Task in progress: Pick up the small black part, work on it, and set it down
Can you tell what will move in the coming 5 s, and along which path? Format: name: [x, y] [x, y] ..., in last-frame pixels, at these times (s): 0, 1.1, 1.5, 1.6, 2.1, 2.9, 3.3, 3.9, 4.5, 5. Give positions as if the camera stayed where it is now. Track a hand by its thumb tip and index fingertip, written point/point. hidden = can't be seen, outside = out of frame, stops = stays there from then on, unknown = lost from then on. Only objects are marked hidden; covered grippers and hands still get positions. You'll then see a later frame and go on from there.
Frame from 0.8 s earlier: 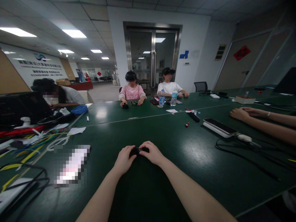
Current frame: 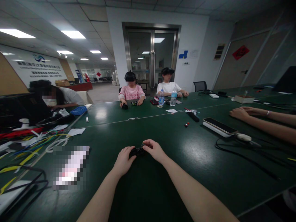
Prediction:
right hand: [144, 147]/[143, 143] [147, 143]/[146, 139] [147, 143]/[146, 138] [147, 143]/[146, 138] [147, 143]/[146, 139] [144, 146]/[143, 142] [141, 152]/[139, 148] [140, 155]/[138, 151] [147, 142]/[144, 142] [150, 140]/[146, 141]

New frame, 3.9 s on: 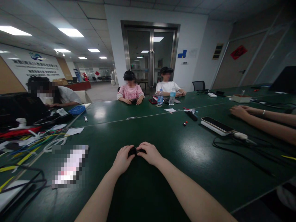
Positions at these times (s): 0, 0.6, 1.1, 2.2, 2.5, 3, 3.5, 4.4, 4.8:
right hand: [139, 154]/[137, 150] [146, 141]/[142, 141] [149, 139]/[145, 140] stops

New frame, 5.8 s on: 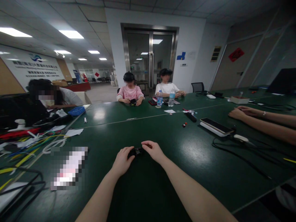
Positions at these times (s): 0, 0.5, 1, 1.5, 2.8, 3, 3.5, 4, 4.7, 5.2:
right hand: [144, 146]/[141, 144] [139, 156]/[137, 150] [139, 154]/[138, 151] [141, 149]/[140, 146] [147, 143]/[145, 139] [147, 143]/[145, 138] [146, 143]/[145, 139] [144, 145]/[143, 141] [139, 155]/[138, 151] [141, 149]/[139, 146]

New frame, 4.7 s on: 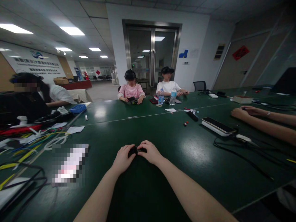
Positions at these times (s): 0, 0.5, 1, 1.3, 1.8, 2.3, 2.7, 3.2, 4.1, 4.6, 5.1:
right hand: [139, 153]/[138, 149] [142, 147]/[139, 144] [148, 139]/[144, 140] [149, 138]/[145, 139] stops

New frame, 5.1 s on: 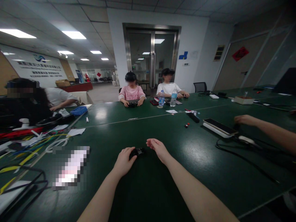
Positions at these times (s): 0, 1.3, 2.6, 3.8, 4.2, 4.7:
tiny red part: [148, 143] hidden [141, 149] [147, 142] [148, 141] [149, 140]
right hand: [151, 140]/[147, 141] [141, 156]/[139, 152] [142, 152]/[141, 148] [148, 144]/[147, 139] [150, 143]/[148, 138] [151, 143]/[149, 137]

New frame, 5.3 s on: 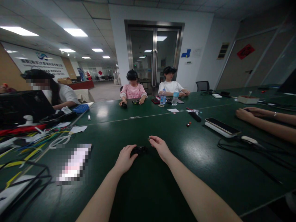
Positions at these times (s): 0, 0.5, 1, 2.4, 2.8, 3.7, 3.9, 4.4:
tiny red part: [149, 140] [141, 147] hidden [149, 142] stops
right hand: [151, 141]/[150, 137] [143, 150]/[141, 146] [142, 153]/[139, 149] [152, 142]/[149, 139] stops

